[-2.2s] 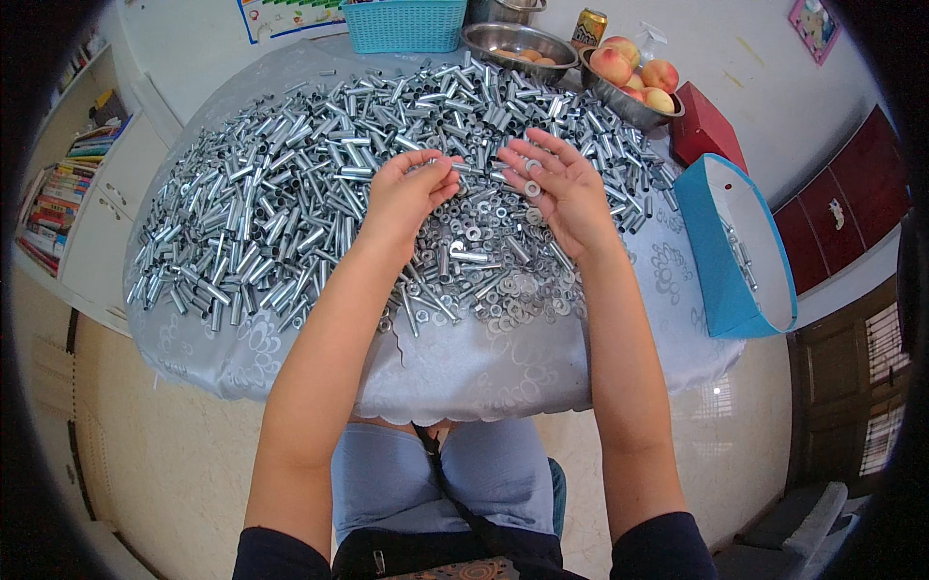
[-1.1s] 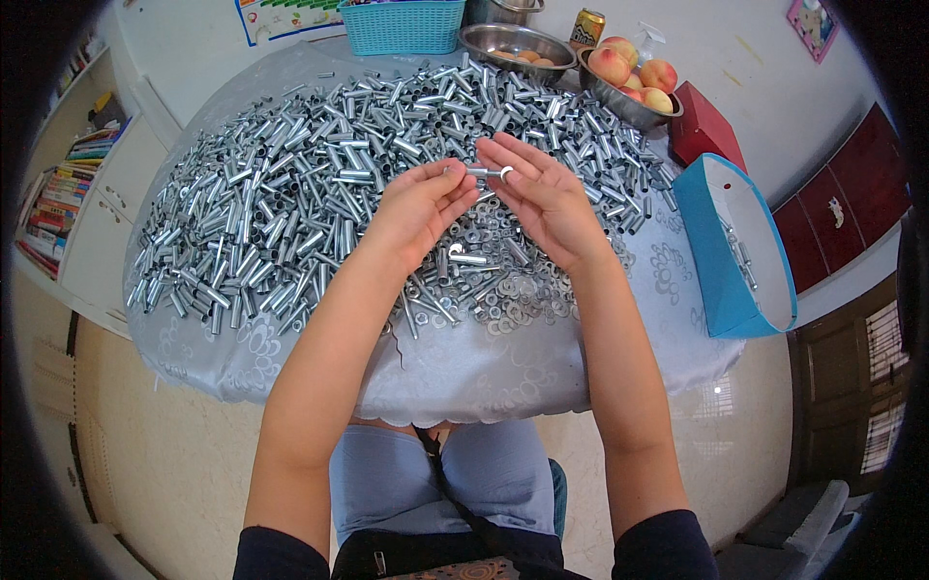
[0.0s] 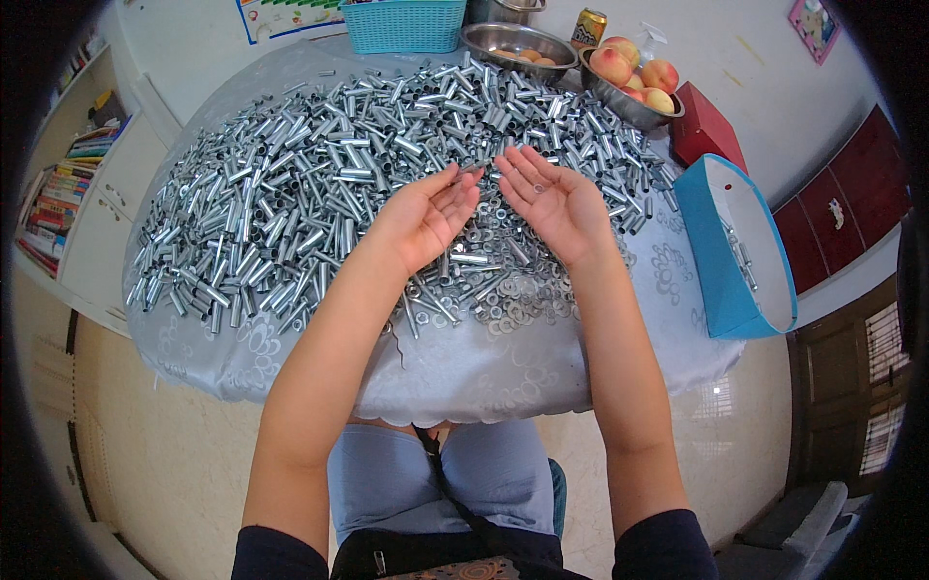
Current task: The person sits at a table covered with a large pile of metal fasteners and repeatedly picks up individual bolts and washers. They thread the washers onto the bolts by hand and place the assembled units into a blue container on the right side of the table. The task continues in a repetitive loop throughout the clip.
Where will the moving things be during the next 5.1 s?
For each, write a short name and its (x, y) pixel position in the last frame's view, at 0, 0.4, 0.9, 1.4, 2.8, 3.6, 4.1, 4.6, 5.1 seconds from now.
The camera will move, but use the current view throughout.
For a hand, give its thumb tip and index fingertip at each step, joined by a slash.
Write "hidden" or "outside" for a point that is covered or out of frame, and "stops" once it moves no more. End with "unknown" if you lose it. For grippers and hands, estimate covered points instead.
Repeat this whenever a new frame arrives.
steel bolt with sleeve: (472, 168) (445, 150) (490, 174) (498, 182) (495, 167) (499, 173) (497, 171) (471, 148) (468, 152)
left hand: (451, 169)/(465, 172) (430, 155)/(442, 154) (465, 164)/(475, 177) (478, 174)/(484, 185) (468, 158)/(488, 177) (477, 173)/(494, 183) (477, 176)/(487, 189) (452, 158)/(465, 168) (450, 159)/(463, 172)
right hand: (542, 167)/(523, 147) (539, 168)/(511, 157) (576, 140)/(508, 134) (569, 135)/(501, 136) (523, 157)/(522, 148) (528, 160)/(523, 158) (525, 159)/(519, 153) (505, 179)/(500, 170) (508, 229)/(503, 219)

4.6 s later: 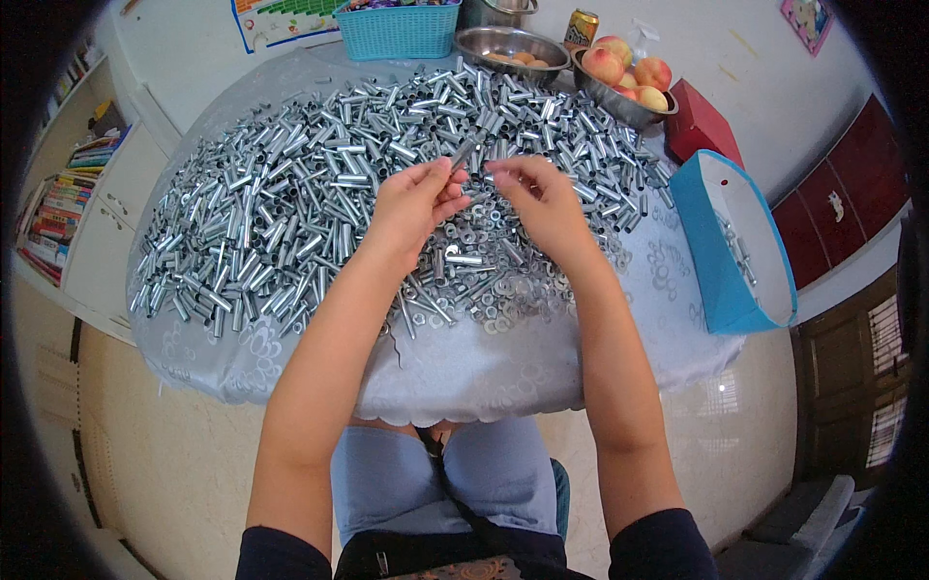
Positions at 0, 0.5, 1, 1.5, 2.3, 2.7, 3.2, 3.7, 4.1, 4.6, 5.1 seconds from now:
steel bolt with sleeve: (464, 151) (461, 155) (475, 170) (486, 175) (482, 172) (488, 184) stops
left hand: (445, 162)/(459, 171) (444, 163)/(457, 175) (458, 171)/(466, 183) (467, 174)/(477, 186) (461, 175)/(469, 185) (470, 181)/(476, 189) (466, 180)/(475, 184) (469, 181)/(477, 187) (469, 181)/(477, 188) (471, 180)/(478, 187) (464, 176)/(474, 183)
right hand: (498, 181)/(494, 172) (503, 230)/(499, 220) (522, 155)/(523, 152) (528, 153)/(521, 151) (511, 165)/(505, 166) (522, 170)/(516, 200) (509, 172)/(516, 210) (509, 169)/(512, 193) (507, 170)/(508, 188) (502, 175)/(505, 197) (498, 179)/(504, 191)

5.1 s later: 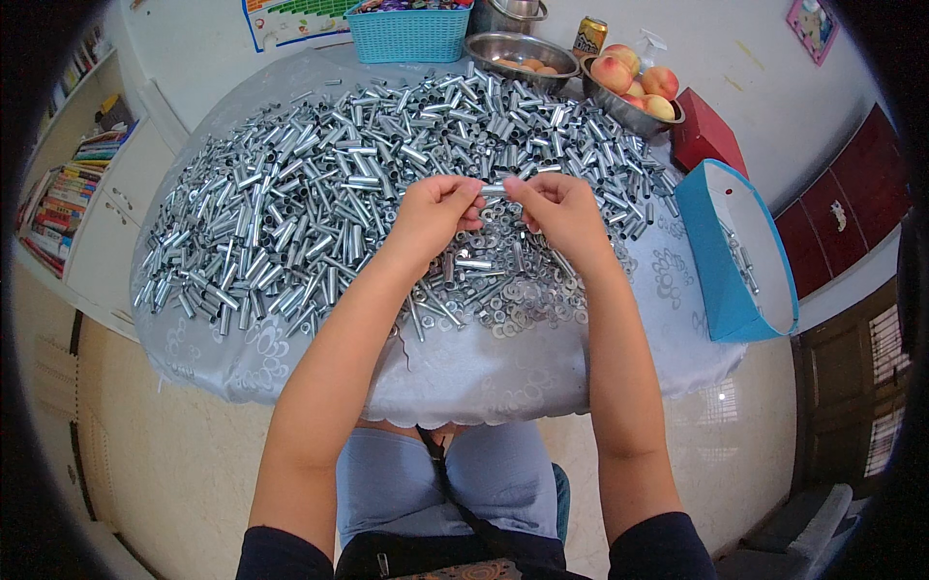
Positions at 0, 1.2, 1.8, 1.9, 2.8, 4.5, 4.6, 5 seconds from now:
right hand: (508, 185)/(513, 197) (502, 193)/(509, 205) (506, 190)/(516, 215) (507, 187)/(517, 208) (513, 177)/(517, 211) (670, 160)/(652, 132) (651, 157)/(634, 134) (539, 187)/(533, 180)

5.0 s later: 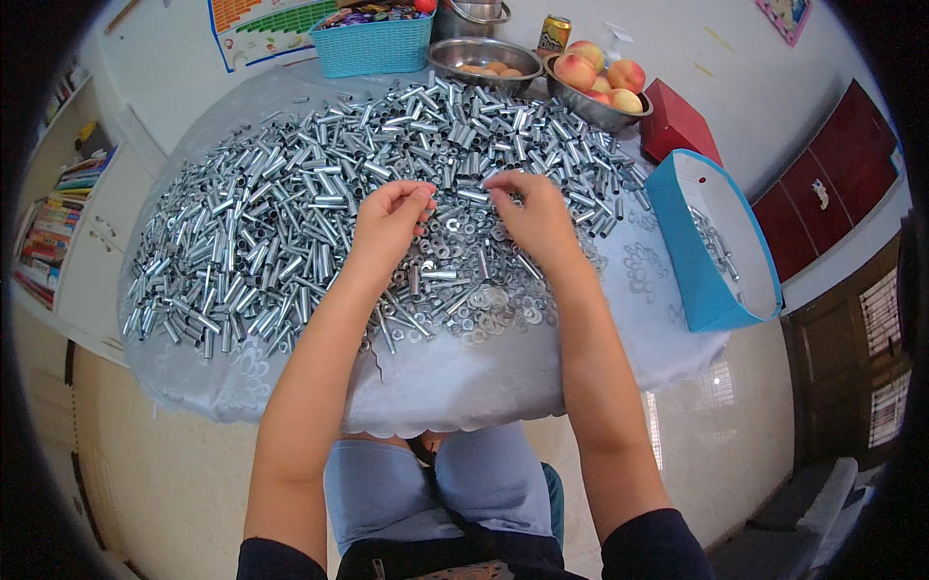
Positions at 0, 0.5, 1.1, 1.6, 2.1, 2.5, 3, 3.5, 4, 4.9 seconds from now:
steel sleeve tube: hidden hidden (461, 187) (450, 196) (447, 194) (449, 190) (455, 184) (457, 183) (430, 166) (455, 187)
threaded steel bolt: hidden hidden hidden hidden (424, 182) (417, 182) (433, 178) (447, 185) (422, 170) (447, 188)
left hand: (426, 191)/(434, 190) (417, 187)/(425, 179) (408, 212)/(430, 191) (421, 201)/(419, 190) (409, 173)/(413, 165) (400, 173)/(402, 166) (421, 179)/(423, 160) (440, 188)/(447, 185) (413, 171)/(422, 174) (437, 188)/(443, 188)
right hand: (503, 192)/(497, 186) (476, 215)/(487, 201) (473, 198)/(483, 193) (462, 208)/(472, 196) (459, 205)/(465, 194) (462, 202)/(468, 191) (471, 192)/(473, 185) (472, 185)/(471, 182) (460, 237)/(462, 231) (479, 194)/(474, 183)

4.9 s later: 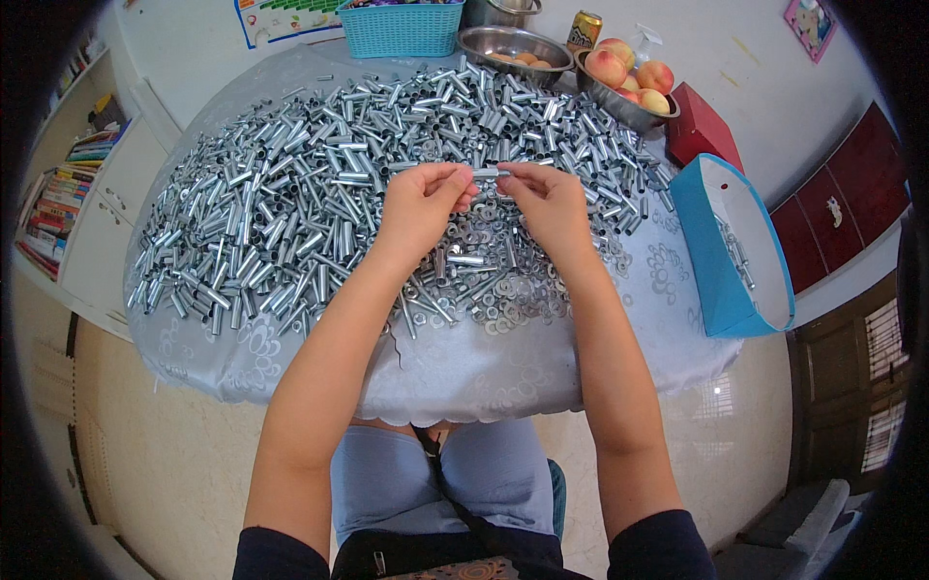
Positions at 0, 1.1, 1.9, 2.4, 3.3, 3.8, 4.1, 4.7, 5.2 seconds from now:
steel sleeve tube: (485, 173) (472, 162) (470, 163) (475, 168) (474, 166) (468, 158) (455, 148) (460, 155) (469, 160)
threaded steel bolt: (476, 173) (463, 164) (463, 164) (467, 169) (467, 168) (461, 160) (448, 151) (453, 156) (462, 162)
flat steel washer: (502, 173) (485, 161) hidden hidden hidden hidden hidden hidden hidden
left hand: (467, 172)/(472, 172) (454, 163)/(460, 162) (455, 163)/(459, 164) (458, 167)/(464, 169) (458, 165)/(463, 166) (449, 158)/(458, 161) (436, 152)/(444, 154) (442, 156)/(450, 158) (450, 161)/(455, 163)
right hand: (508, 181)/(503, 170) (498, 192)/(498, 138) (498, 200)/(495, 192) (495, 195)/(496, 190) (503, 172)/(502, 165) (487, 185)/(486, 151) (499, 181)/(503, 157) (480, 220)/(472, 207) (517, 169)/(515, 152)

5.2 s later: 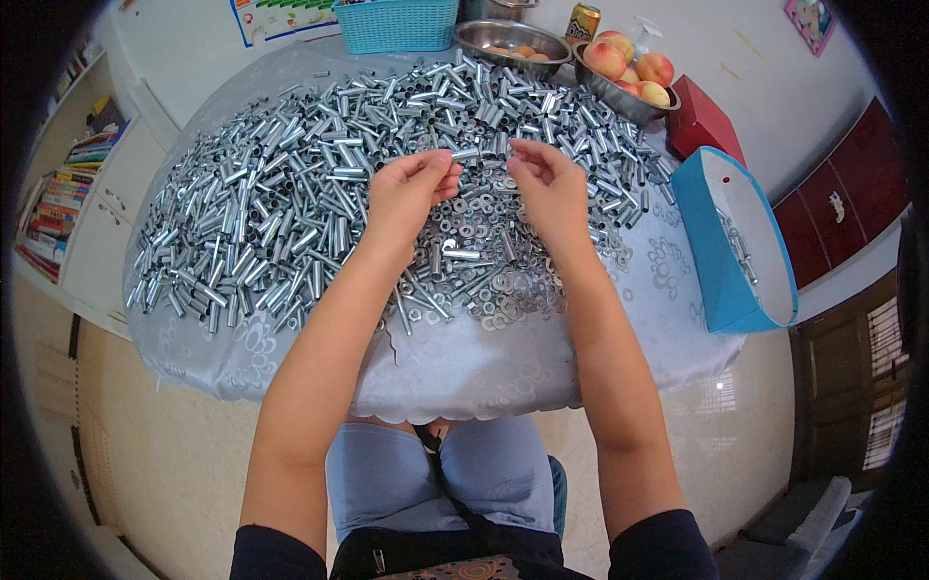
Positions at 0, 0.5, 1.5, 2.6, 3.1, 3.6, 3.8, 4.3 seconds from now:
steel sleeve tube: (464, 154) (471, 160) (480, 167) stops
threaded steel bolt: (457, 155) (463, 161) (472, 167) stops
left hand: (445, 154)/(451, 157) (451, 158)/(458, 162) (459, 162)/(467, 162) stops
right hand: (513, 162)/(511, 145) (501, 163)/(495, 148) (497, 166)/(500, 168) (500, 167)/(503, 186) (498, 174)/(499, 184) (498, 171)/(502, 193) (496, 178)/(502, 209) (493, 171)/(499, 205)

